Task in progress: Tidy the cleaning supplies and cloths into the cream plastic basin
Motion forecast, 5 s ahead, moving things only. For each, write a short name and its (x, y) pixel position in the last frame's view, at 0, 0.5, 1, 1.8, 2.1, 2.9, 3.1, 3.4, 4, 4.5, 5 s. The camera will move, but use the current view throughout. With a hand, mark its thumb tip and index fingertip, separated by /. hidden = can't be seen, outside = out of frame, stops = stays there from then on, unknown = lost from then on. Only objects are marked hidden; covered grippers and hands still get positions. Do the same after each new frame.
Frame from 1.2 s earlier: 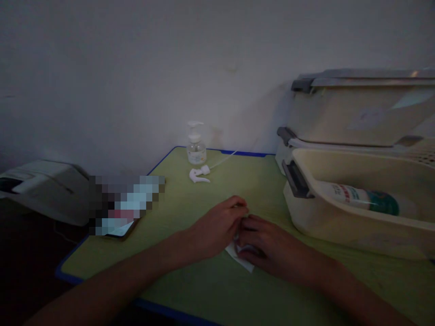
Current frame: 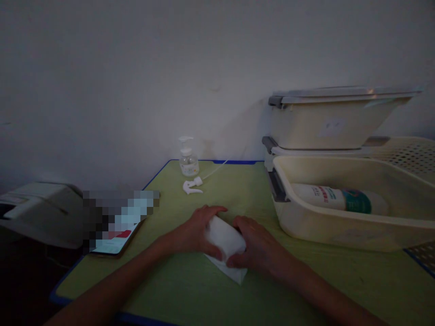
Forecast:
white folded cloth: (226, 247) (229, 234) (227, 235) (227, 228) (226, 224) (226, 229) (223, 237) (225, 238) (231, 242) (231, 243) (234, 240)
left hand: (221, 256)/(226, 212) (220, 237)/(222, 211) (214, 231)/(219, 232) (216, 224)/(215, 231) (213, 217)/(214, 214) (215, 231)/(220, 222) (217, 234)/(219, 232) (216, 229)/(218, 230) (214, 234)/(220, 231) (211, 233)/(232, 236) (213, 235)/(232, 239)
right hand: (230, 264)/(231, 235) (243, 242)/(239, 228) (245, 232)/(239, 238) (239, 220)/(239, 227) (240, 219)/(236, 221) (240, 226)/(231, 228) (244, 246)/(231, 245) (239, 246)/(236, 249) (244, 238)/(233, 236) (252, 239)/(230, 236) (246, 254)/(244, 258)

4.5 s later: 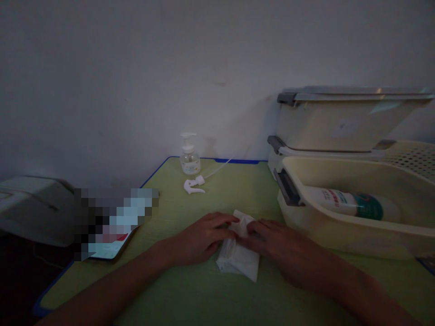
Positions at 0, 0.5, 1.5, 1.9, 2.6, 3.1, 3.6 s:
white folded cloth: (239, 248) (241, 244) (249, 237) (245, 232) stops
left hand: (217, 237)/(240, 241) (219, 239)/(240, 244) (244, 240)/(236, 249) (238, 223)/(226, 237) (230, 226)/(233, 213) (240, 233)/(247, 230) (237, 231)/(244, 224)
right hand: (262, 244)/(239, 241) (256, 260)/(254, 264) (260, 236)/(262, 244) (259, 228)/(255, 231) (260, 228)/(250, 231) (258, 229)/(252, 235) (258, 248)/(249, 238)

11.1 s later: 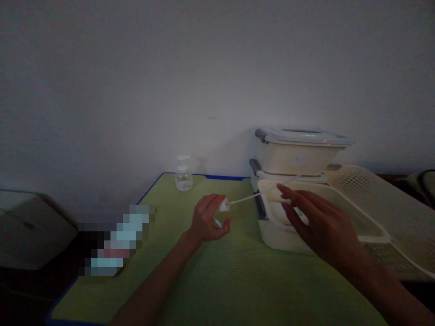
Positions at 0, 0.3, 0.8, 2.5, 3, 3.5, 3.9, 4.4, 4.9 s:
white spray nozzle with tube: (223, 206) (276, 192) hidden (286, 224) (286, 224) (283, 221) (284, 221) (282, 222) (276, 218)
left hand: (227, 217)/(226, 198) (284, 205)/(280, 185) (293, 228)/(299, 209) (277, 222)/(283, 218) (277, 217)/(285, 213) (275, 210)/(278, 209) (276, 209)/(278, 211) (274, 212)/(279, 210) (240, 172)/(243, 164)
right hand: (285, 203)/(275, 186) (346, 180)/(338, 182) (332, 203)/(331, 208) unknown

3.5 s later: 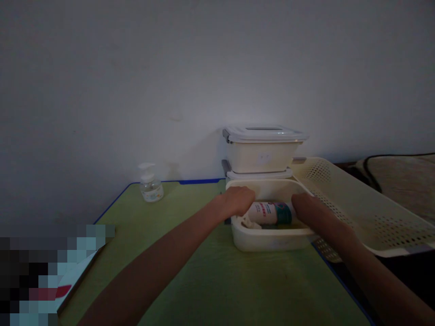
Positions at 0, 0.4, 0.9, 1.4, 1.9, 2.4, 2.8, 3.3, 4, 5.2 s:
clear pump soap bottle: (151, 187) (151, 187) (151, 187) (151, 187) (151, 187) (151, 187) (151, 184) (153, 185) (175, 206) (167, 228)
left hand: (241, 211)/(245, 209) (242, 210)/(245, 211) (241, 213)/(246, 210) (204, 175)/(207, 167) (144, 191)/(136, 190) (156, 194)/(135, 184) (158, 195)/(139, 183) (162, 196)/(148, 185) (174, 209)/(175, 206) (154, 246)/(172, 214)
right hand: (295, 206)/(292, 208) (292, 212)/(290, 213) (290, 216)/(288, 217) (295, 202)/(294, 204) (289, 199)/(289, 202) (207, 230)/(199, 226) (178, 229)/(171, 236) (194, 234)/(187, 240) (180, 243)/(189, 208) (150, 286)/(175, 211)

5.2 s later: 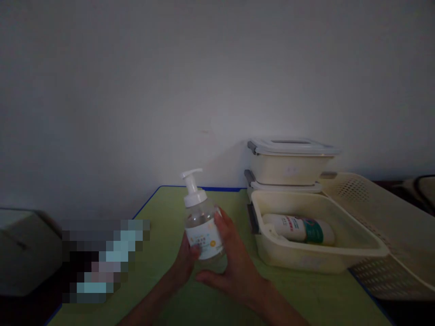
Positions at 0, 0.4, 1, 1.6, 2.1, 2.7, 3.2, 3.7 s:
clear pump soap bottle: (203, 228) (261, 184) (317, 215) (315, 234) (311, 240) (311, 240) (315, 240) (315, 240)
left hand: (195, 243)/(203, 217) (261, 195)/(259, 181) (282, 194)/(272, 181) (282, 225)/(277, 219) (281, 225)/(276, 227) (288, 227)/(281, 234) (267, 212)/(257, 189) (263, 216)/(249, 194)
right hand: (192, 278)/(215, 213) (281, 213)/(278, 170) (332, 236)/(310, 198) (340, 250)/(308, 224) (335, 249)/(307, 223) (338, 251)/(310, 228) (332, 218)/(327, 192) (338, 227)/(322, 199)

